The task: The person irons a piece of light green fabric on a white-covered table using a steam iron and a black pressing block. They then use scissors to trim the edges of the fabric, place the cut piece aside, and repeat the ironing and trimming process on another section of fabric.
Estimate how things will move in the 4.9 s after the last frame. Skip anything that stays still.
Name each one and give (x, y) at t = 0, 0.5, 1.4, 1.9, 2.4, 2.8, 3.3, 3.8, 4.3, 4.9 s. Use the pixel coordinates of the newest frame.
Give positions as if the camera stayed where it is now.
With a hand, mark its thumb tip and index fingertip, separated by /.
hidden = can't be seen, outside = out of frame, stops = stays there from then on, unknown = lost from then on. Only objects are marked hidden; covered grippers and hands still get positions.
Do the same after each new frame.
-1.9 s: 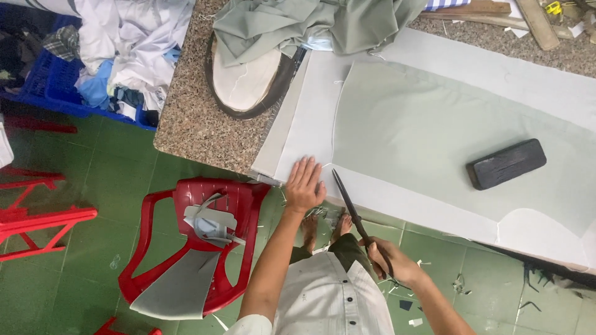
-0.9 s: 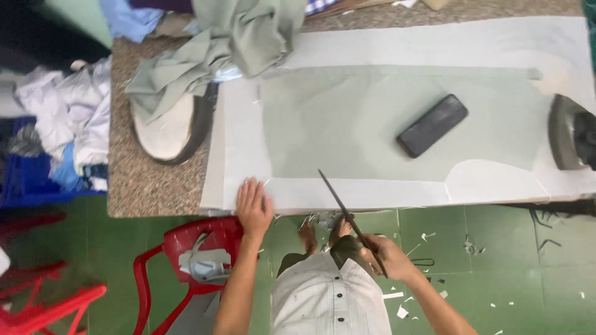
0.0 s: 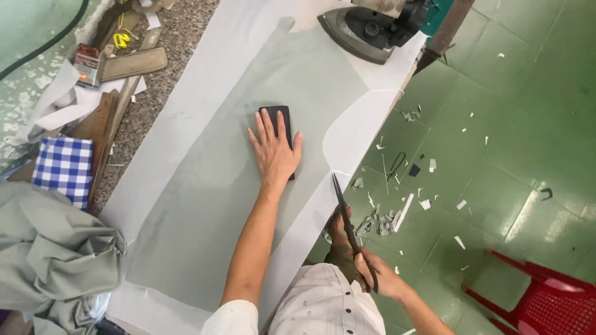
large black tailor's scissors: (351, 233) (325, 223) (371, 146) (374, 142) (287, 94) (202, 89) (180, 90) stops
black rectangular pressing block: (278, 141) (278, 141) (278, 141) (278, 141) (274, 139) (258, 170) (219, 275) outside stops
flat light green fabric panel: (247, 167) (247, 167) (247, 167) (247, 167) (247, 167) (247, 167) (247, 167) (247, 167) (251, 170) (286, 205)
left hand: (300, 133)/(278, 112) (298, 133)/(276, 110) (301, 133)/(279, 112) (301, 134)/(280, 113) (297, 134)/(278, 114) (273, 165)/(258, 156) (234, 268)/(208, 270) outside (214, 287)/(181, 306) (269, 292)/(241, 298)
right hand: (355, 255)/(351, 265) (323, 242)/(311, 249) (373, 156)/(362, 176) (369, 155)/(367, 172) (302, 122)/(307, 100) (233, 91)/(212, 82) (219, 90)/(197, 83) (309, 172)/(299, 160) (340, 161)/(334, 142) (373, 175)/(360, 149)

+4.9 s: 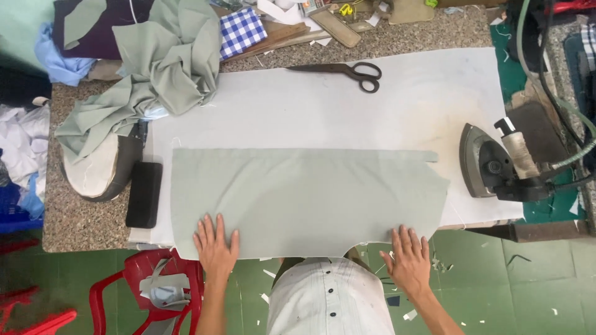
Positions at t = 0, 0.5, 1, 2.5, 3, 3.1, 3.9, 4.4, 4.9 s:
steam iron: (498, 163) (498, 163) (498, 163) (313, 185) (307, 192) (340, 197) (428, 192) (429, 191) (442, 163)
flat light green fabric panel: (307, 202) (304, 199) (287, 199) (285, 196) stops
left hand: (236, 232)/(218, 214) (256, 206)/(237, 190) (219, 185)/(201, 172) (245, 190)/(228, 173) (261, 176)/(246, 154) (285, 177)/(275, 153) (294, 178)/(284, 155) stops
right hand: (381, 254)/(394, 229) (372, 221)/(385, 203) (340, 202)/(347, 184) (281, 181)/(302, 175) (278, 188)/(298, 184) (315, 182)/(337, 183) (433, 163)/(448, 177) (433, 162)/(449, 177) (444, 133)/(461, 144)

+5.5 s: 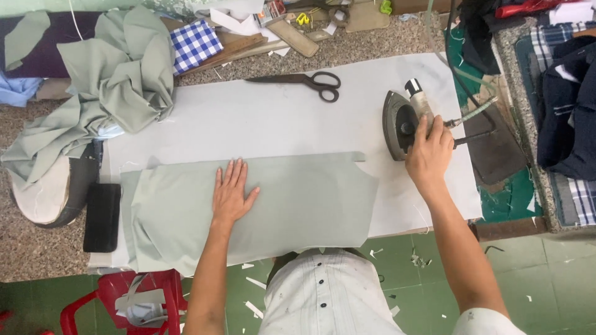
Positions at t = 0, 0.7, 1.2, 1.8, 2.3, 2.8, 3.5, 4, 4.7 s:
black rectangular pressing block: (101, 217) (101, 217) (101, 217) (103, 213) (234, 203) (384, 184) (376, 188) (376, 188) hidden
steam iron: (413, 124) (417, 123) (417, 123) (417, 123) (422, 123) (405, 95) (291, 182) (243, 179) (245, 178)
flat light green fabric panel: (253, 209) (265, 207) (303, 211) (249, 219) stops
left hand: (259, 188)/(247, 164) (269, 194)/(254, 172) (226, 220)/(201, 209) (128, 219)/(93, 220) (243, 218)/(221, 205) (374, 221)/(355, 198) (231, 200)/(214, 187) (162, 205)/(142, 208) (191, 194)/(173, 184)
right hand: (412, 149)/(426, 120) (362, 244)/(371, 212) (368, 230)/(374, 205) (276, 227)/(275, 209) (418, 113)/(442, 102) (398, 94)/(407, 66) (275, 195)/(271, 173) (218, 190)/(226, 172) (224, 192)/(225, 170)

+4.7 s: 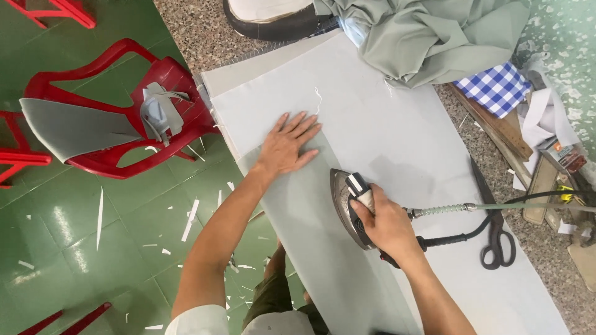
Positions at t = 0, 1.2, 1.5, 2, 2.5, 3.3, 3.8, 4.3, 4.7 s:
black rectangular pressing block: hidden hidden (413, 323) (351, 215) (351, 202) (309, 130) (296, 195) (362, 266) (347, 257)
steam iron: (367, 212) (328, 142) (327, 143) (316, 123) (308, 107) (409, 156) (402, 164) (297, 217) (275, 174)
left hand: (318, 152)/(321, 126) outside (391, 315)/(418, 324) (348, 218)/(369, 220) (345, 207)/(372, 207) (298, 139)/(330, 130) (289, 217)/(301, 185) (349, 285)/(369, 270) (349, 281)/(362, 263)
right hand: (349, 205)/(368, 187) (316, 117)/(324, 101) (307, 119)/(332, 116) (297, 96)/(321, 97) (286, 78)/(311, 78) (412, 192)/(430, 156) (391, 142)/(409, 132) (268, 211)/(293, 200) (243, 160)/(269, 152)

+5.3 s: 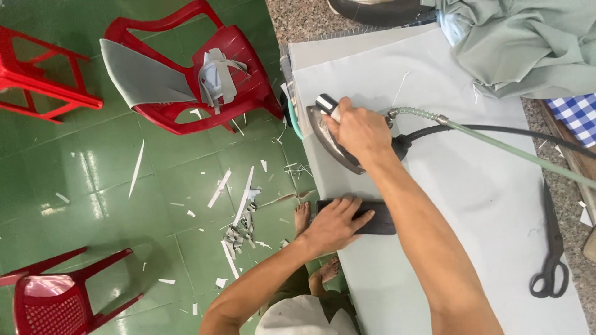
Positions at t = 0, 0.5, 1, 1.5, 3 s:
black rectangular pressing block: (358, 217) (344, 120) (339, 108) (350, 169) (388, 201)
steam iron: (348, 138) (488, 209) (493, 212) (491, 210) (390, 120)
left hand: (360, 236)/(371, 213) (345, 139)/(345, 111) (342, 127)/(339, 99) (351, 187)/(361, 164) (385, 217)/(410, 208)
right hand: (326, 118)/(345, 117) (494, 180)/(515, 197) (508, 252)/(527, 217) (498, 194)/(511, 196) (369, 103)/(386, 103)

